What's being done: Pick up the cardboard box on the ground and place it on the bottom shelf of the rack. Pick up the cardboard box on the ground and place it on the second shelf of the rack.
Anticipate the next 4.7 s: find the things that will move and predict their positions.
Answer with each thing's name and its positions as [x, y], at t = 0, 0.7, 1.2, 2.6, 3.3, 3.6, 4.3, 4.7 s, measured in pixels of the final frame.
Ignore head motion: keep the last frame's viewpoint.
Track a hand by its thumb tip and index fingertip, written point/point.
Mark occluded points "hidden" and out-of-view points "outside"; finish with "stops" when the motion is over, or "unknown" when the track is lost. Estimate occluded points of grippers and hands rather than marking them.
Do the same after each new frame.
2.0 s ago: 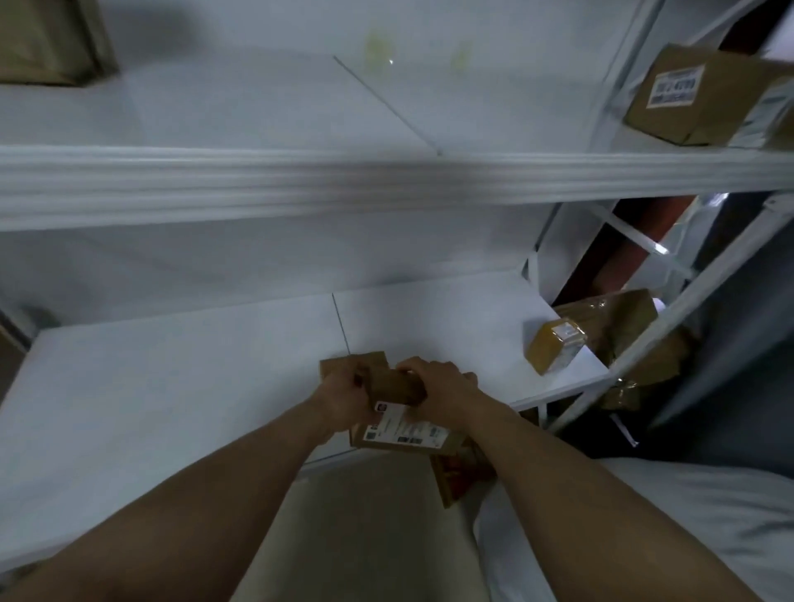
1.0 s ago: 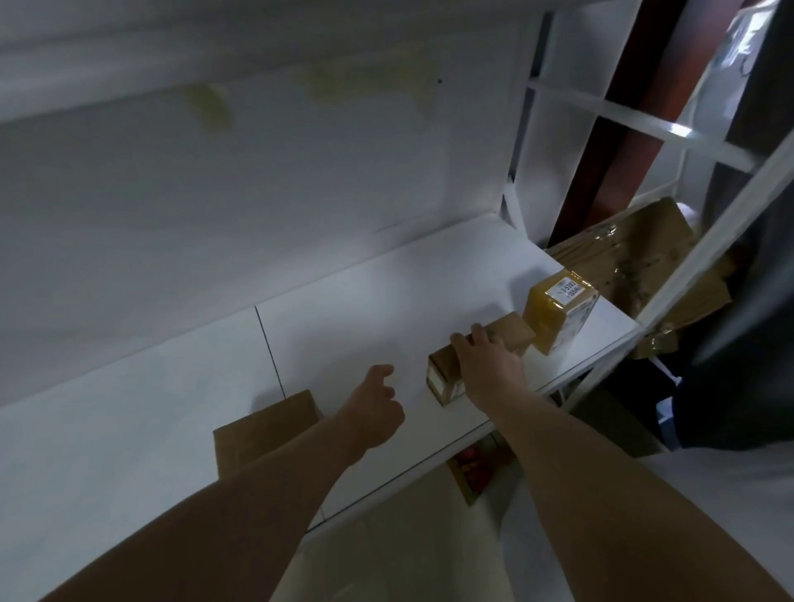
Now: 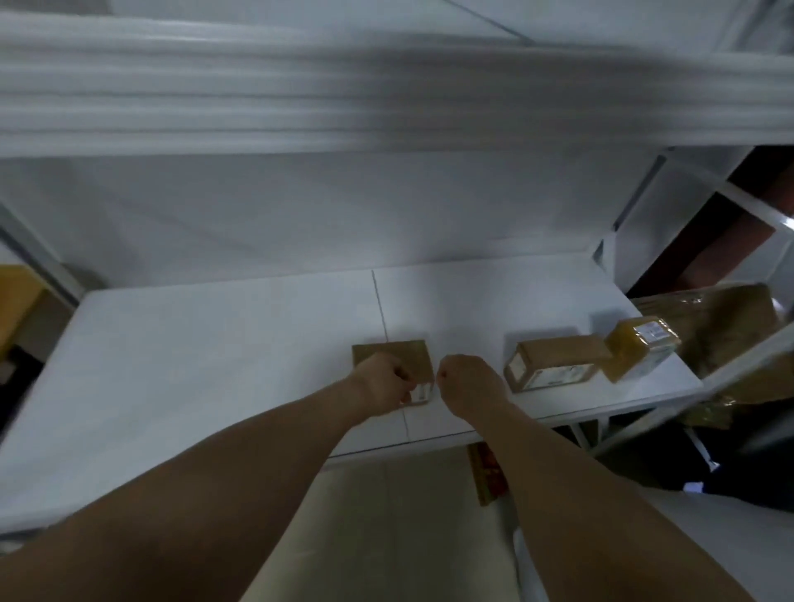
cardboard box marked 2-3-1: hidden outside outside outside outside outside outside [4, 590]
left hand: [406, 386]/[408, 390] outside outside outside outside outside outside outside
right hand: [452, 377]/[445, 378] outside outside outside outside outside outside outside

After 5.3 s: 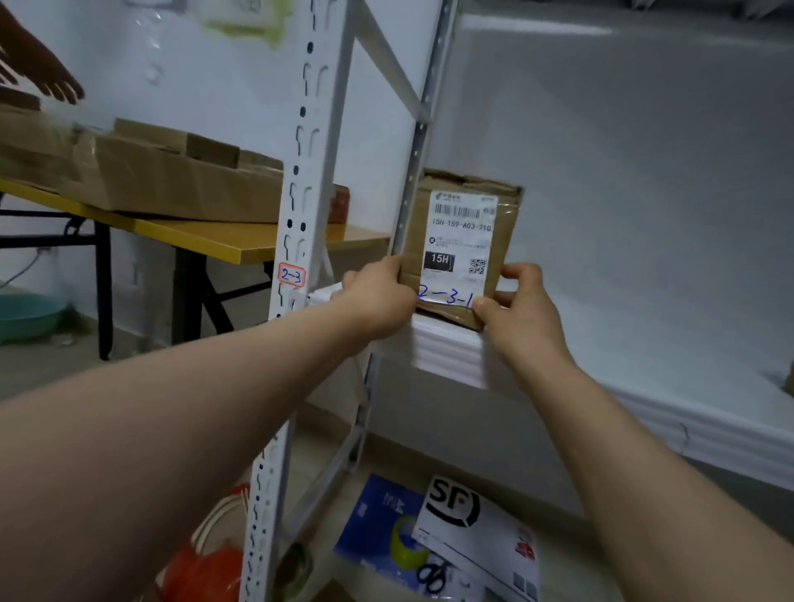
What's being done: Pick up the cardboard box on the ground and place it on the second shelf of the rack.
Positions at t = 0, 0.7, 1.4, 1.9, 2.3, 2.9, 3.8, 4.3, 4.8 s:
cardboard box marked 2-3-1: [460, 251] [449, 266] stops
small cardboard box marked 2-2-3: outside outside outside outside outside outside outside [419, 166] outside
left hand: [401, 301]/[416, 265] [390, 290]/[380, 240] [184, 560]/[190, 574] outside outside outside/[153, 559] outside/[295, 600] [344, 269]/[356, 168] outside
right hand: [477, 297]/[496, 267] [487, 277]/[489, 266] [253, 592]/outside outside outside outside [323, 579]/[367, 508] [494, 117]/[517, 145] outside

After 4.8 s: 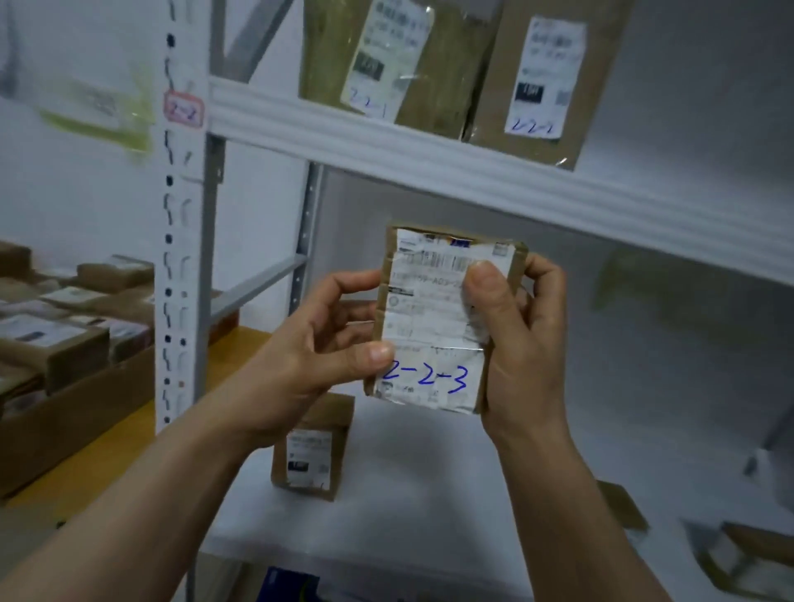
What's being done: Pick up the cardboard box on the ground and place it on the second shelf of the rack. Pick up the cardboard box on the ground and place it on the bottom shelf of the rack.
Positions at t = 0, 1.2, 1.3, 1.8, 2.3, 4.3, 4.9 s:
small cardboard box marked 2-2-3: [443, 320] [706, 134] [688, 150] [642, 160] stops
left hand: [387, 353]/[387, 286] [663, 160]/[652, 140] [639, 170]/[638, 147] [640, 176]/[649, 182] [696, 129]/[708, 132] outside outside
right hand: [474, 269]/[496, 265] [708, 142]/[745, 125] [692, 156]/[726, 141] [650, 167]/[677, 159] [738, 122]/[719, 142] outside outside

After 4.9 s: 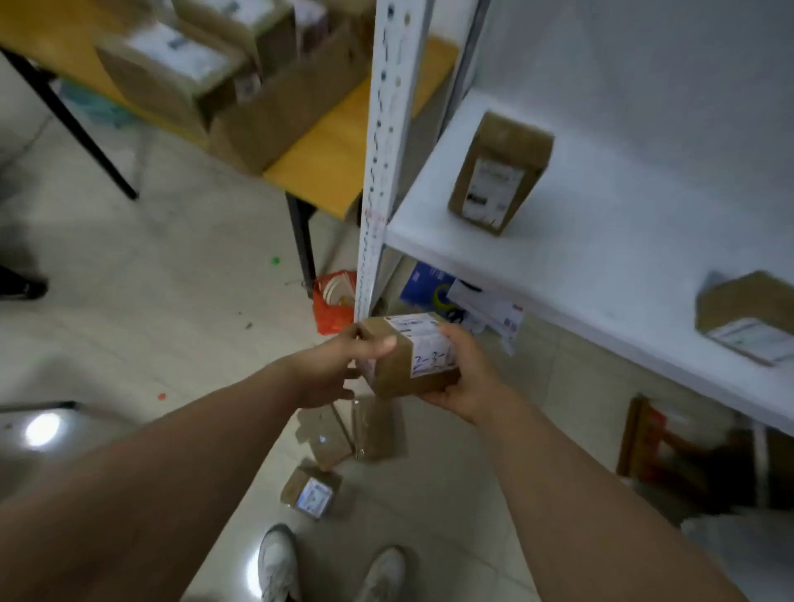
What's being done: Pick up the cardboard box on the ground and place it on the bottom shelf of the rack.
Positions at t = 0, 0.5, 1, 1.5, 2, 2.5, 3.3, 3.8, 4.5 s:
cardboard box marked 2-3-6: [407, 354] [462, 16] hidden hidden hidden outside outside outside outside
left hand: [403, 347]/[392, 327] [354, 8]/outside unknown
right hand: [426, 327]/[409, 336] [557, 36]/[528, 8] unknown

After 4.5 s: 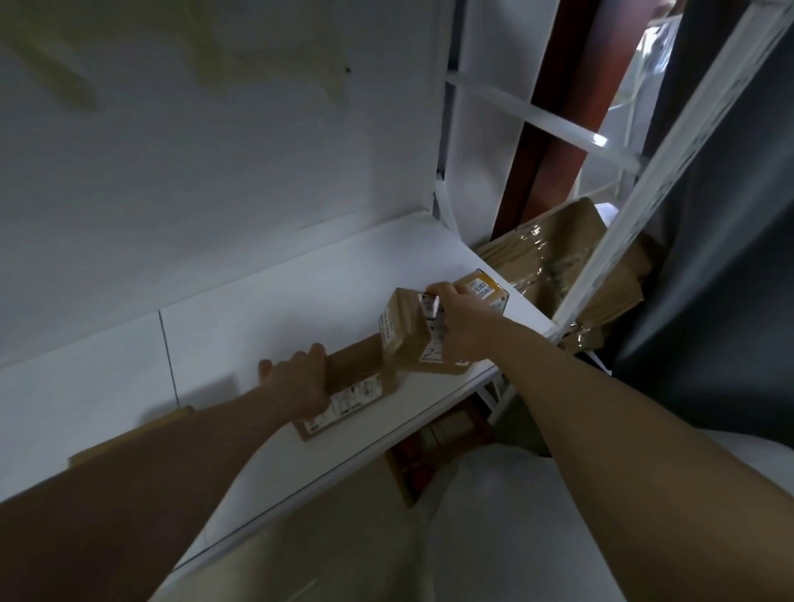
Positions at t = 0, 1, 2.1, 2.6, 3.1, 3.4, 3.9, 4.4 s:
long narrow cardboard box: [346, 385] [330, 398] [144, 495] stops
cardboard box marked 2-3-6: [422, 331] [389, 376] hidden hidden hidden hidden hidden hidden
left hand: [319, 393]/[320, 364] [326, 399]/[322, 338] unknown
right hand: [437, 347]/[427, 288] [412, 373]/[377, 328] unknown

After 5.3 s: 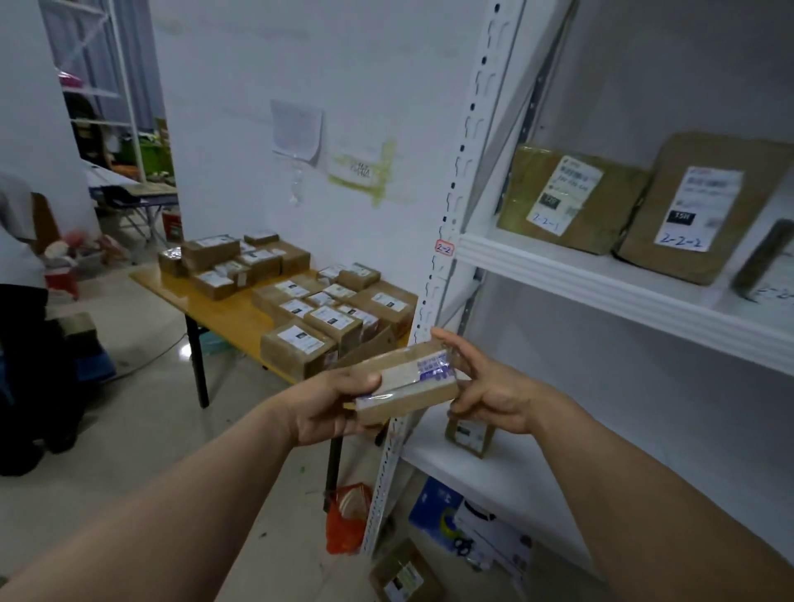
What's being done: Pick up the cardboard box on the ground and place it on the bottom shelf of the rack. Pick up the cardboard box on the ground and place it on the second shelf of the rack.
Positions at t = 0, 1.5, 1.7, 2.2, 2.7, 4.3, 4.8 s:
small cardboard box with purple-printed tape: [401, 382] [610, 489] [622, 496] [625, 508] [643, 512] hidden hidden
left hand: [381, 385]/[394, 380] [569, 474]/[569, 474] [593, 476]/[593, 476] [614, 498]/[611, 494] [614, 502]/[613, 500] outside unknown
right hand: [453, 416]/[427, 336] [620, 489]/[626, 460] [638, 501]/[637, 470] [640, 515]/[639, 484] [644, 506]/[641, 468] outside outside

